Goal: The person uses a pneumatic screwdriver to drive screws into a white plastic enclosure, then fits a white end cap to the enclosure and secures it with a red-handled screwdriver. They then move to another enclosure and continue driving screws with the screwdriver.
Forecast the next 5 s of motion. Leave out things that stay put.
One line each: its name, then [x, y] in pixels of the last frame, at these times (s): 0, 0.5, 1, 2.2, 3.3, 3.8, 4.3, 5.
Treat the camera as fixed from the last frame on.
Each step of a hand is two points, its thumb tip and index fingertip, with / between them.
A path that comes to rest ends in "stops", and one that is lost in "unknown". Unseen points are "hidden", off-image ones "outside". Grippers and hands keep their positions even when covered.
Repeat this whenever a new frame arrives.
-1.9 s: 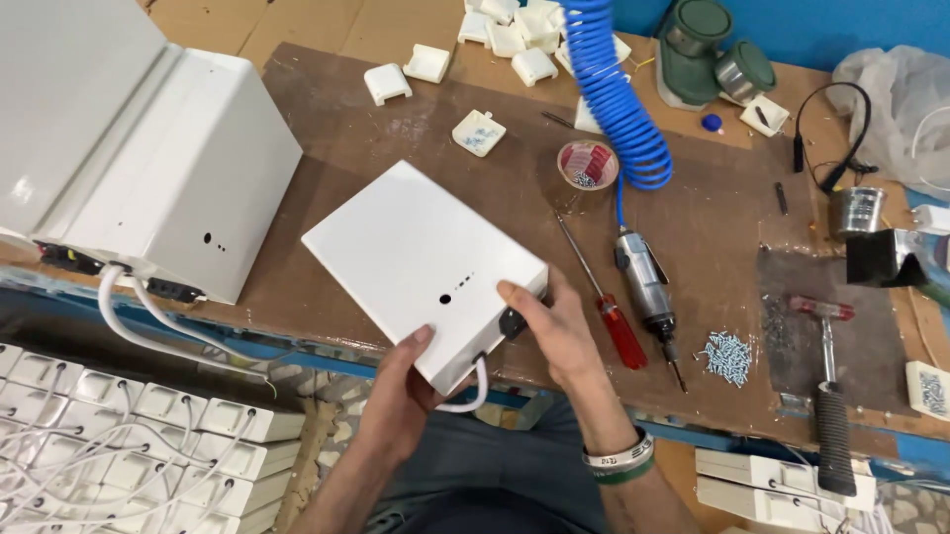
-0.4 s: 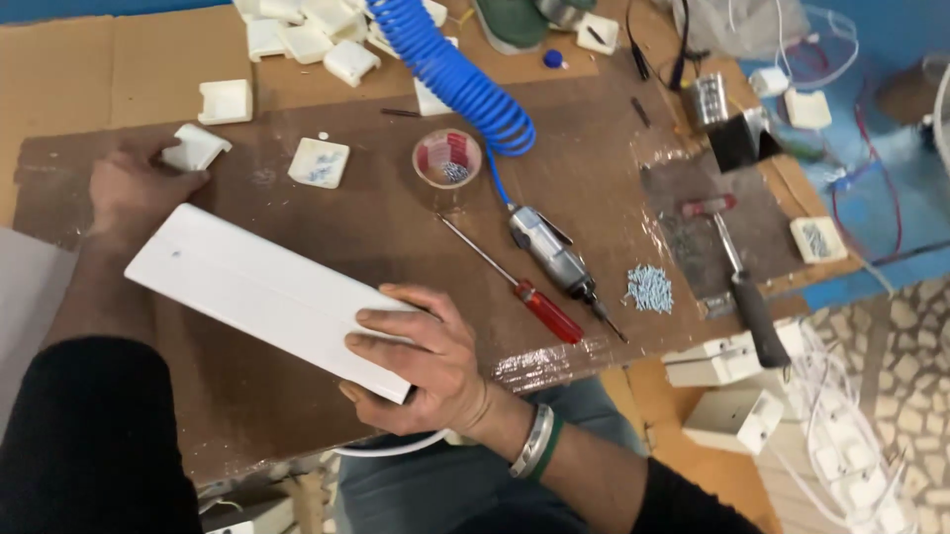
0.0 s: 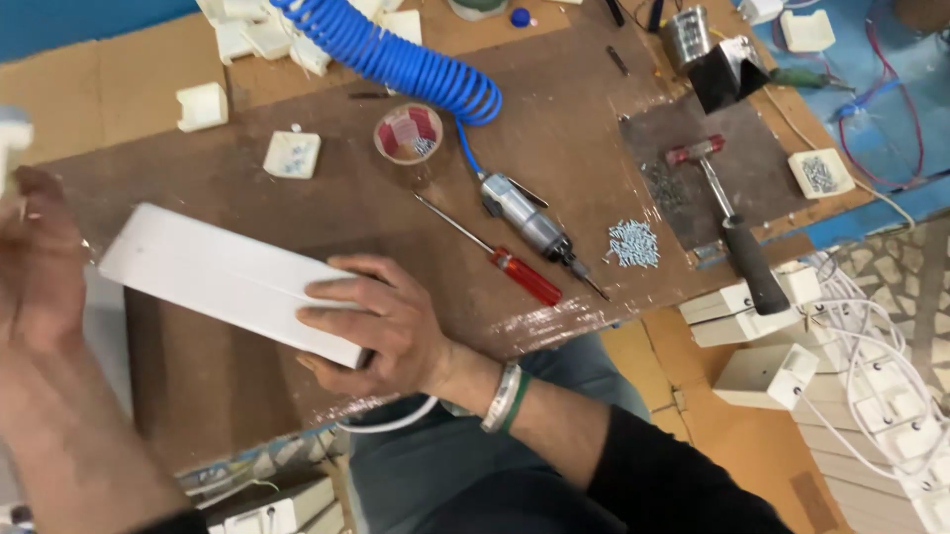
white plastic end cap: [12, 148] [525, 456] [510, 394] [494, 380] [523, 405] [498, 372] [472, 367] [456, 403]
left hand: [25, 202]/[17, 177] [515, 516]/[529, 407] [505, 396]/[503, 354] [498, 387]/[489, 344] [508, 393]/[519, 371] [484, 374]/[487, 348] [460, 365]/[462, 342] [436, 404]/[449, 383]
right hand: [306, 352]/[300, 317] [609, 275]/[616, 266] [602, 278]/[604, 269] [525, 355]/[532, 345] [616, 258]/[607, 248] [535, 366]/[536, 354] [495, 407]/[490, 390] [477, 399]/[469, 370]

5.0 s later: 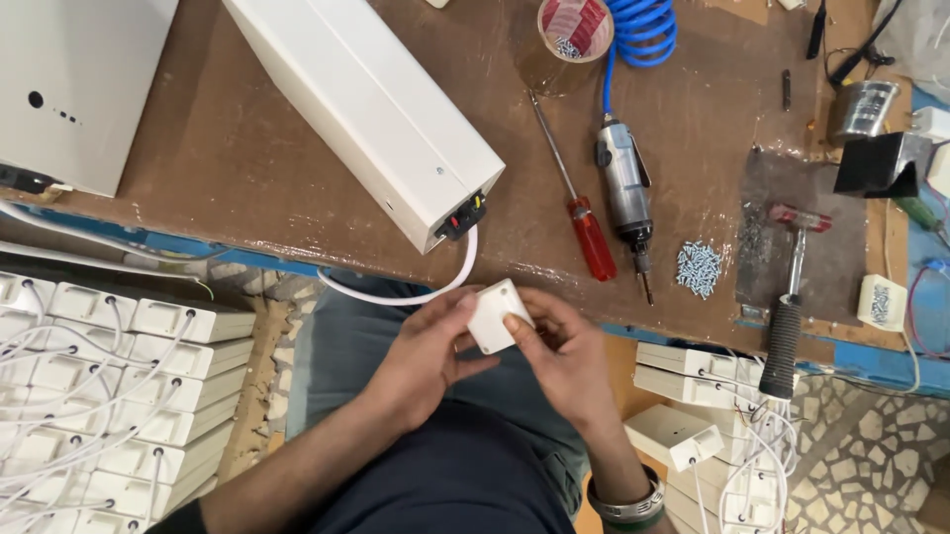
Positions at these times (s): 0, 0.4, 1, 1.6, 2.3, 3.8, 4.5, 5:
white plastic end cap: [497, 316] [477, 326] [491, 285] [504, 252] [477, 219] [471, 212] stops
red-handled screwdriver: [577, 203] [577, 203] [572, 206] [633, 355] [603, 336] [612, 321] [604, 322] [611, 317]
left hand: [470, 306]/[484, 294] [451, 292]/[510, 332] [480, 279]/[504, 284] [498, 247]/[513, 251] [485, 228]/[477, 222] [457, 229]/[462, 229] [453, 228]/[455, 240] [455, 229]/[453, 248]
right hand: [512, 322]/[512, 293] [497, 329]/[491, 299] [574, 237]/[587, 196] [655, 387]/[652, 345] [606, 370]/[621, 330] [608, 355]/[610, 333] [623, 334]/[605, 363] [622, 335]/[613, 331]

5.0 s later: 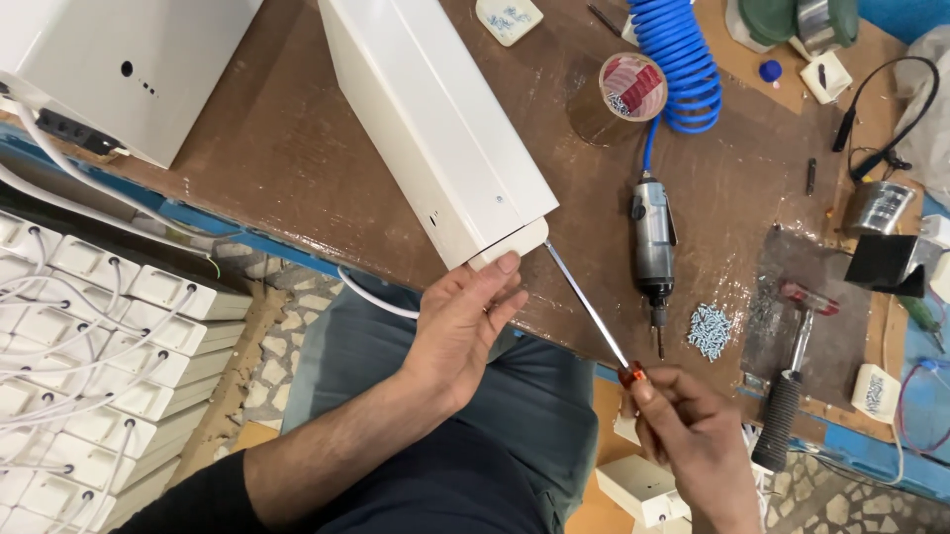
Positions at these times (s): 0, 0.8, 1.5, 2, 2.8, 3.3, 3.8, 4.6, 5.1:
white plastic end cap: [511, 245] [503, 254] [492, 238] stops
red-handled screwdriver: [625, 366] [705, 392] [767, 453] [754, 450] [566, 419] [563, 418] [564, 422] [552, 401] [553, 395]
left hand: [501, 263]/[492, 279] [507, 279]/[519, 266] [716, 289]/[712, 291] [718, 303]/[713, 304] [464, 287]/[479, 295] [457, 279]/[470, 293] [465, 283]/[481, 291] [474, 261]/[491, 261] [480, 263]/[486, 253]
right hand: [641, 388]/[630, 382] [705, 414]/[676, 407] [754, 469]/[745, 450] [738, 467]/[739, 443] [567, 463]/[577, 415] [566, 460]/[576, 412] [574, 454]/[575, 412] [560, 427]/[556, 394] [551, 419]/[566, 383]

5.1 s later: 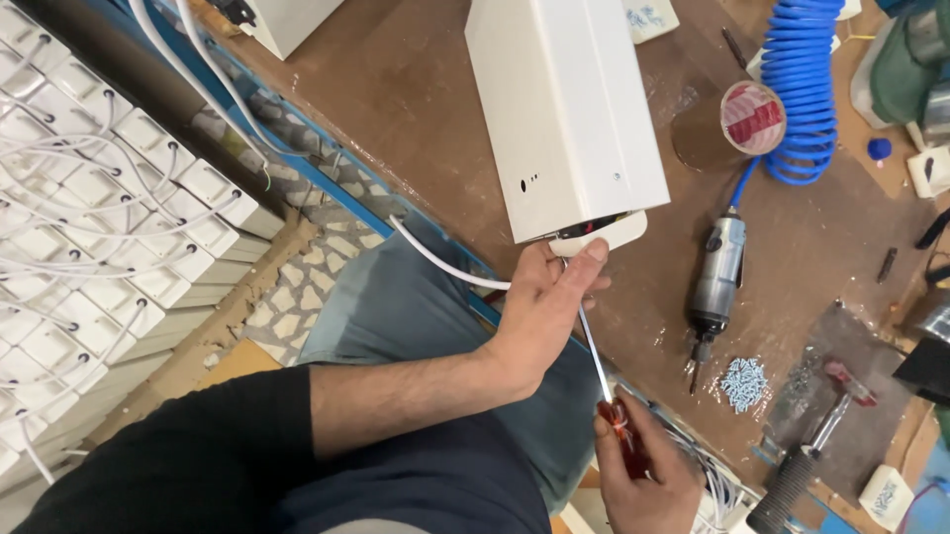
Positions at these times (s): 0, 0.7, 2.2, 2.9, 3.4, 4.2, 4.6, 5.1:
red-handled screwdriver: [609, 400] [609, 408] [621, 422] [674, 405] [662, 397] [615, 422] [620, 417] [617, 409]
left hand: [597, 250]/[589, 245] [581, 246]/[594, 263] [569, 262]/[584, 269] [576, 279]/[589, 283] [583, 286]/[593, 290] [573, 274]/[585, 280] [570, 275]/[582, 279] [566, 278]/[580, 259]
right hand: [600, 424]/[626, 393] [610, 433]/[616, 411] [619, 446]/[627, 423] [684, 426]/[659, 419] [669, 419]/[646, 412] [616, 447]/[620, 424] [617, 444]/[620, 420] [614, 435]/[627, 412]

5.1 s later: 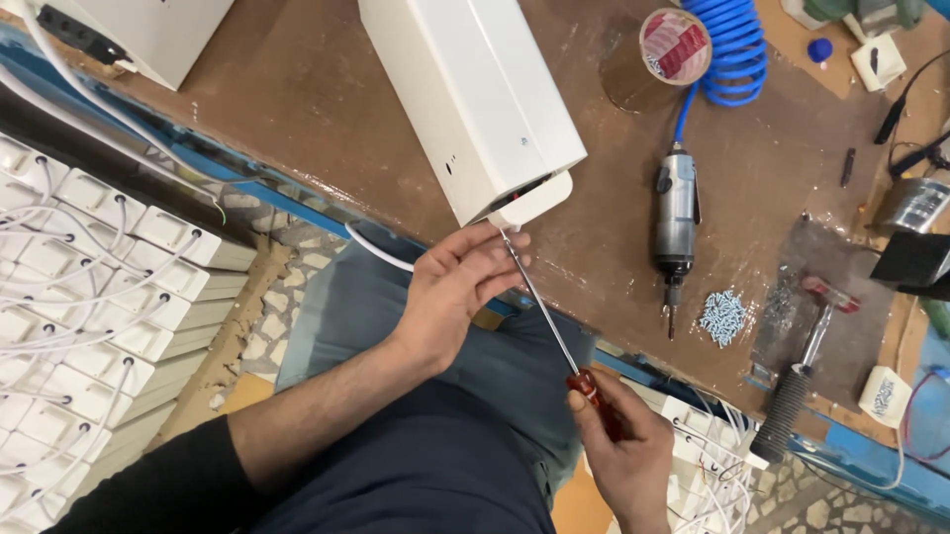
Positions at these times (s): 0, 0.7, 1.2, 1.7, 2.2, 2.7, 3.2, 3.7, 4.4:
white rectangular enclosure with cable: [471, 93] [471, 93] [471, 93] [471, 93] [471, 93] [471, 93] [471, 93] [471, 93] [474, 41]
white plastic end cap: [531, 200] [532, 201] [526, 206] [534, 208] [537, 208] [539, 211] [541, 204] [551, 171] [551, 171]
red-handled screwdriver: [576, 371] [574, 368] [567, 363] [573, 361] [581, 360] [576, 362] [576, 359] [586, 351] [608, 311]
left hand: [493, 249]/[508, 227] [513, 228]/[524, 214] [530, 224]/[528, 219] [517, 221]/[530, 225] [520, 221]/[526, 239] [519, 226]/[519, 210] [520, 225]/[528, 228] [501, 235]/[486, 241] outside
right hand: [574, 398]/[586, 372] [569, 392]/[586, 366] [562, 387]/[587, 362] [571, 389]/[588, 358] [585, 383]/[590, 357] [593, 381]/[571, 372] [599, 374]/[580, 365] [594, 373]/[599, 356] [609, 344]/[632, 326]

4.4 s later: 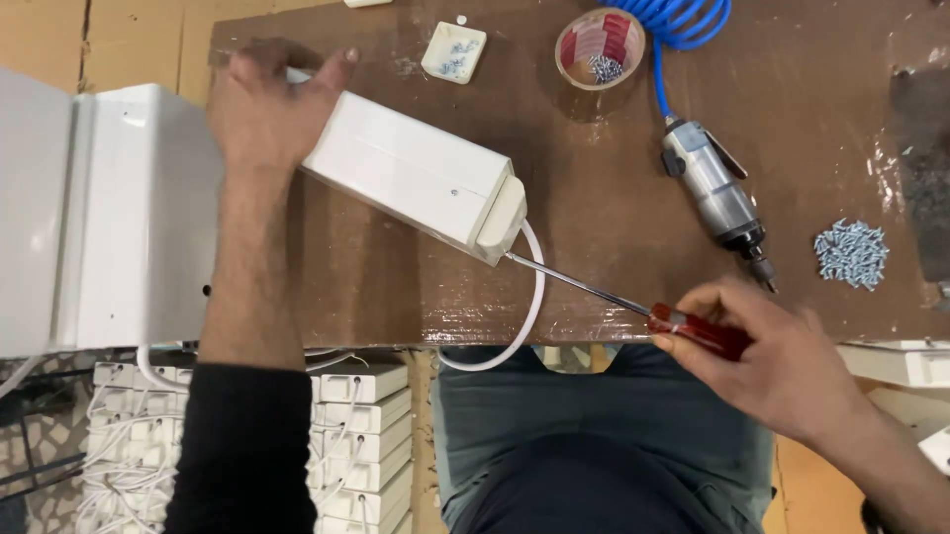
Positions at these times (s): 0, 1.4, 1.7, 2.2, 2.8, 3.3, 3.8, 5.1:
white rectangular enclosure with cable: [393, 160] [392, 170] [373, 158] [374, 151] [373, 144] [372, 144] [364, 145] [362, 146]
red-handled screwdriver: [647, 313] [638, 310] [648, 299] [643, 314] [641, 309] [635, 320] [633, 310] [628, 304]
left hand: [334, 61]/[291, 41] [313, 85]/[298, 69] [475, 160]/[467, 156] [464, 147]/[464, 143] [510, 224]/[482, 143] [500, 217]/[481, 146] [497, 214]/[475, 143] [491, 214]/[472, 149]
right hand: [664, 349]/[686, 313] [669, 324]/[669, 298] [663, 328]/[680, 292] [675, 318]/[673, 305] [658, 345]/[655, 325] [657, 320]/[655, 347] [648, 339]/[652, 330] [643, 330]/[648, 316]

